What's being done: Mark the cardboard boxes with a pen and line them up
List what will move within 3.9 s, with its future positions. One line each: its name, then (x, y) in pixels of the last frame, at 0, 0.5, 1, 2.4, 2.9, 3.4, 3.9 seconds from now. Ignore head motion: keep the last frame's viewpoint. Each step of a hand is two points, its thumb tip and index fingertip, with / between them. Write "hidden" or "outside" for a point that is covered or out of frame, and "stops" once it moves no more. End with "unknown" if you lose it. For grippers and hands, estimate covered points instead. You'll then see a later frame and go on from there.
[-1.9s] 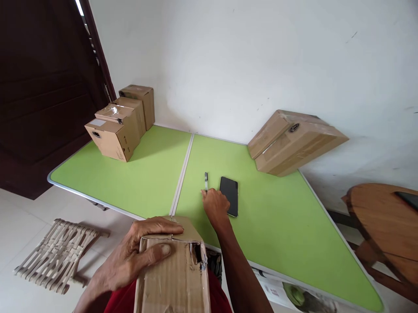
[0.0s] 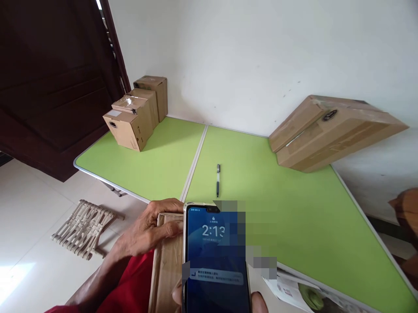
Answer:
smartphone: hidden (275, 222) (259, 190) (255, 186) stops
small cardboard box with torn corner: (168, 265) (186, 265) (185, 253) (111, 171) (111, 143) (109, 140) (109, 140)
left hand: (189, 223)/(197, 226) (184, 223)/(194, 213) (179, 222)/(185, 204) (89, 177)/(100, 171) (115, 154)/(105, 150) (128, 167)/(103, 153) (311, 135)/(276, 126)

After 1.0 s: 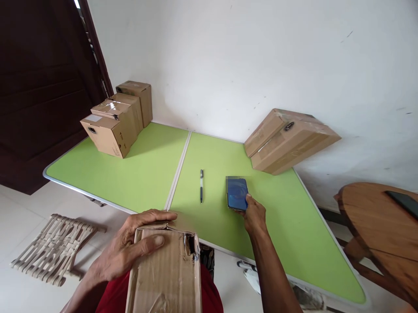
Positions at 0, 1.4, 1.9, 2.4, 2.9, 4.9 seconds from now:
small cardboard box with torn corner: (166, 271) (88, 183) (90, 151) (86, 147) stops
narrow taped cardboard box with round hole: (294, 146) (294, 146) (294, 146) (294, 146) (294, 146) (212, 194)
left hand: (161, 236)/(168, 215) (60, 192)/(75, 183) (95, 163)/(83, 158) (108, 177)/(79, 162) (275, 145)/(248, 135) (177, 164)/(176, 168)
right hand: (244, 192)/(240, 197) (112, 184)/(112, 184) (108, 166)/(110, 159) (213, 171)/(211, 168) (319, 154)/(306, 152) (196, 193)/(185, 181)

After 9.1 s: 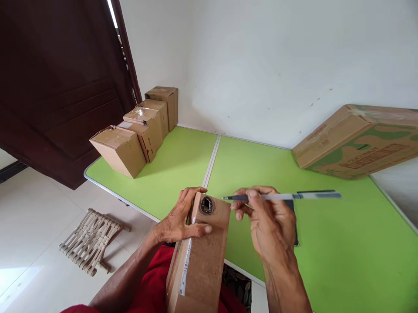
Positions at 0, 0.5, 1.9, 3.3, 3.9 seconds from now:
black and clear pen: (282, 197) (240, 178) (240, 186) stops
smartphone: (291, 217) (291, 217) (280, 219) (238, 242) (274, 214)
narrow taped cardboard box with round hole: (199, 256) (191, 246) (198, 252) (188, 259) (187, 249)
left hand: (211, 232)/(208, 193) (196, 218)/(196, 190) (208, 234)/(210, 194) (200, 231)/(200, 190) (180, 245)/(183, 195)
right hand: (250, 189)/(248, 194) (230, 187)/(236, 187) (270, 221)/(271, 222) (281, 253)/(229, 239) (281, 210)/(279, 216)

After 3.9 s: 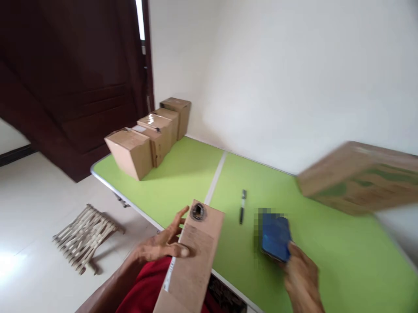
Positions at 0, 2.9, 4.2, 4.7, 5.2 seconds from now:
narrow taped cardboard box with round hole: (191, 259) hidden hidden (108, 158) (108, 158)
cardboard box with green print: (359, 178) (379, 179) outside outside (362, 209)
left hand: (187, 254)/(189, 205) (360, 162)/(336, 153) outside outside (245, 173)/(241, 158)
right hand: (282, 233)/(280, 239) outside/(407, 193) unknown

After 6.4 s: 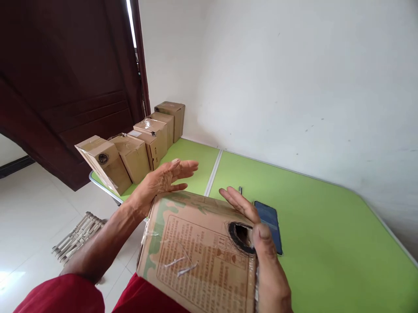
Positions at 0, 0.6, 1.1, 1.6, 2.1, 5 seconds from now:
black and clear pen: (240, 190) (240, 190) (240, 190) (240, 190) (240, 190) (409, 269)
cardboard box with green print: (201, 252) outside outside outside outside outside
left hand: (179, 160)/(197, 165) (204, 224)/(209, 220) (217, 297)/(218, 264) (221, 257)/(223, 247) (202, 249)/(201, 243) outside/(243, 264)
right hand: (260, 219)/(229, 190) (261, 237)/(223, 224) (262, 234)/(206, 215) (230, 267)/(219, 249) (215, 260)/(215, 272) (337, 225)/(307, 222)

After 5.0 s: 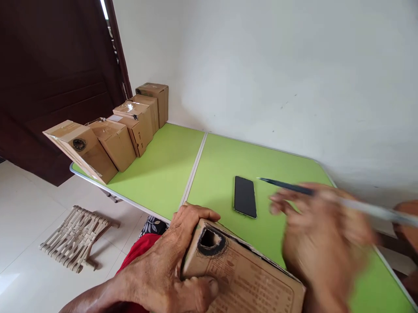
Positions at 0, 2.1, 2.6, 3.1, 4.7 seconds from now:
black and clear pen: (340, 201) (222, 192) stops
smartphone: (245, 197) hidden hidden (410, 271) hidden
cardboard box with green print: (242, 274) (201, 259) (216, 272) (233, 288) (208, 262)
left hand: (206, 292)/(218, 223) (206, 286)/(213, 221) outside/(224, 252) (210, 285)/(212, 226) (166, 228)/(181, 204)

